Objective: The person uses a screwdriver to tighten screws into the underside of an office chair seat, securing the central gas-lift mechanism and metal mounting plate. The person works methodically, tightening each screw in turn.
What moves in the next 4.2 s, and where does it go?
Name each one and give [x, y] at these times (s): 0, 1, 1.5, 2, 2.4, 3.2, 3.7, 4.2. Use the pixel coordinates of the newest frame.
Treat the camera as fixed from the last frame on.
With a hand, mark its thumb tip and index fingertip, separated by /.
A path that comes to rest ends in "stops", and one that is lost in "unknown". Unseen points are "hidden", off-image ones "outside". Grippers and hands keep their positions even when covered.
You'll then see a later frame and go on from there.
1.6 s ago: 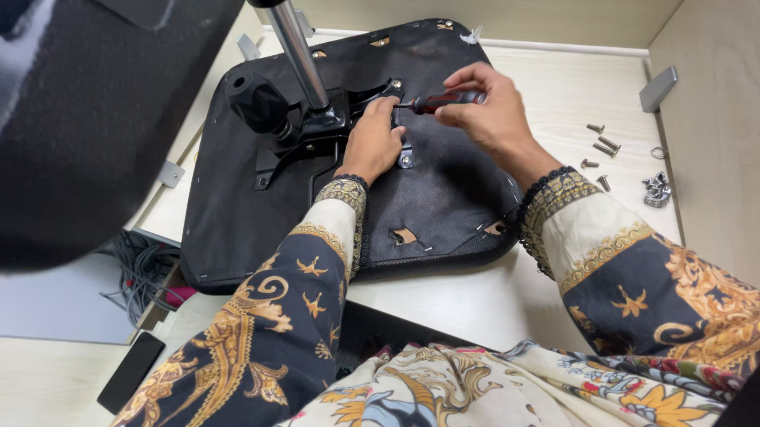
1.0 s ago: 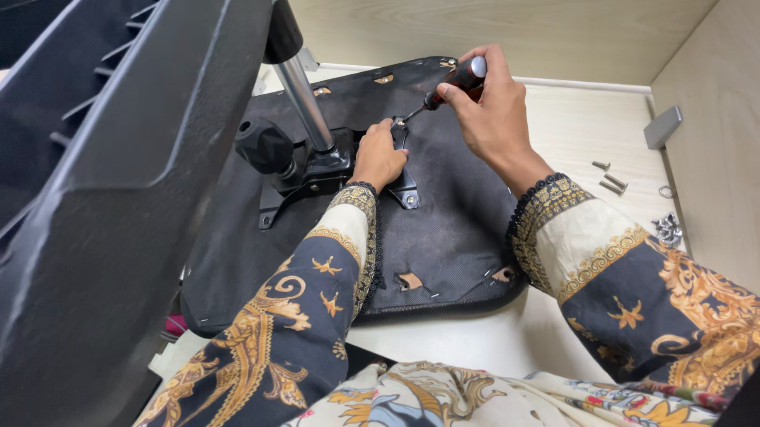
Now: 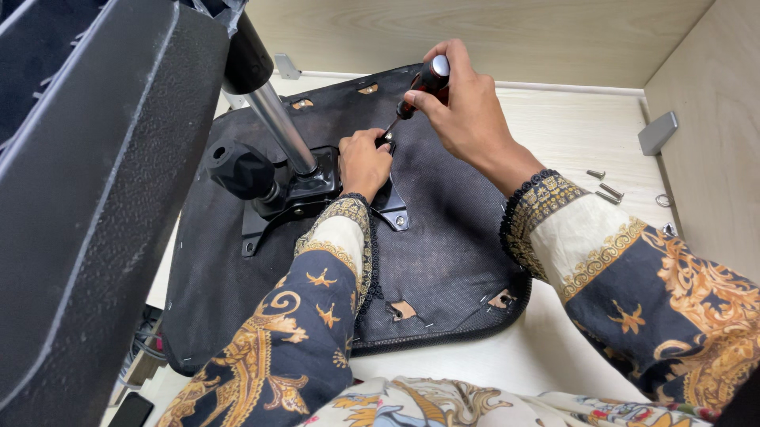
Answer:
red and black screwdriver: [416, 94] [416, 88] [403, 87] [410, 86] [403, 82] [400, 80] [407, 86] [409, 84]
right hand: [410, 92]/[429, 62] [417, 85]/[429, 47] [395, 68]/[402, 28] [418, 61]/[406, 27] [414, 43]/[391, 9] [409, 57]/[379, 25] [409, 67]/[416, 27] [405, 57]/[403, 43]

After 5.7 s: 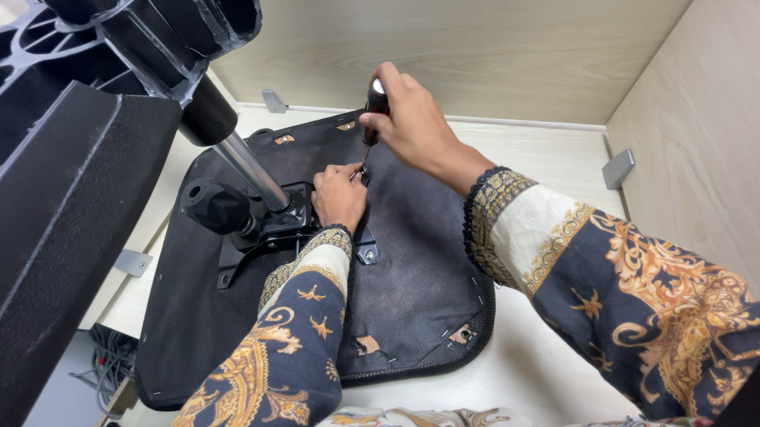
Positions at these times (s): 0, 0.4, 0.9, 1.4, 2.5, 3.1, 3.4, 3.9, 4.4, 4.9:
red and black screwdriver: [372, 126] [374, 126] [366, 126] [356, 129] [352, 124] [360, 122] [362, 122] [365, 127] [359, 131] [358, 128]
right hand: [363, 116]/[379, 87] [376, 116]/[375, 73] [369, 107]/[359, 72] [357, 105]/[338, 76] [350, 94]/[344, 72] [357, 95]/[351, 78] [377, 101]/[351, 80] [365, 112]/[358, 96] [362, 121]/[335, 104] [356, 115]/[354, 88]

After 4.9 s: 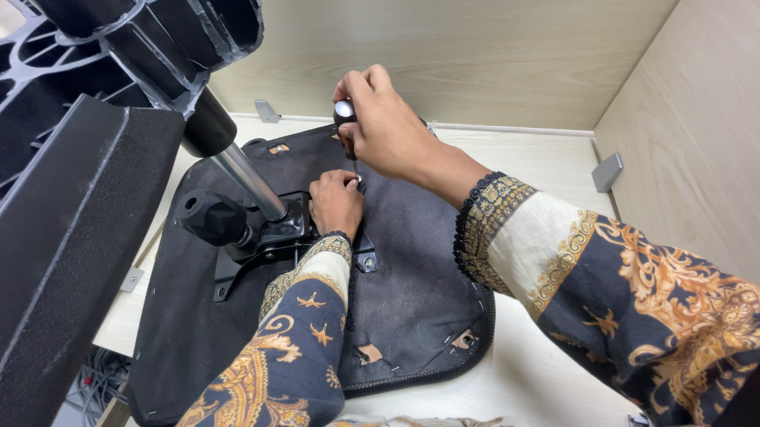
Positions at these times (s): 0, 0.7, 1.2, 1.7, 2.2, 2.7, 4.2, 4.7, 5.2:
red and black screwdriver: [349, 141] [354, 140] [353, 137] [357, 136] [351, 137] [346, 138] [355, 140] [406, 169] [413, 172]
right hand: [347, 129]/[344, 103] [357, 123]/[321, 92] [359, 116]/[323, 85] [343, 123]/[364, 87] [348, 116]/[335, 96] [351, 115]/[323, 104] [361, 143]/[345, 126] [421, 138]/[429, 157] [421, 181]/[428, 189]

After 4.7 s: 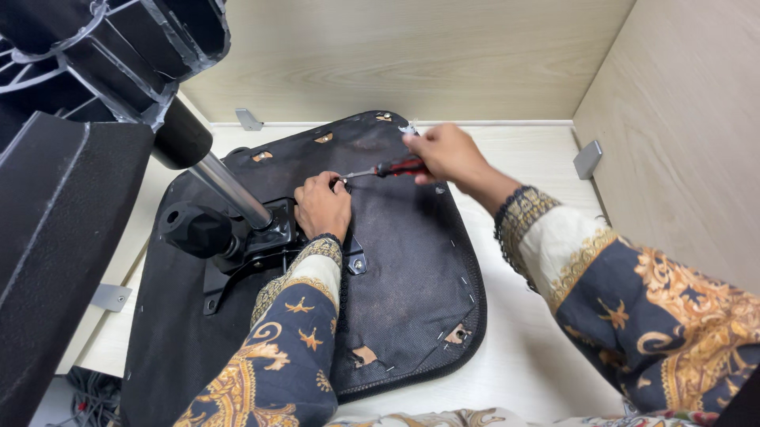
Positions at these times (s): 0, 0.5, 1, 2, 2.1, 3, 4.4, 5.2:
red and black screwdriver: [392, 168] [400, 171] [390, 189] stops
left hand: [341, 183]/[337, 179] [343, 183]/[343, 181] [351, 179]/[339, 179] stops
right hand: [405, 136]/[415, 155] [408, 179]/[415, 187] [399, 216]/[408, 192] stops

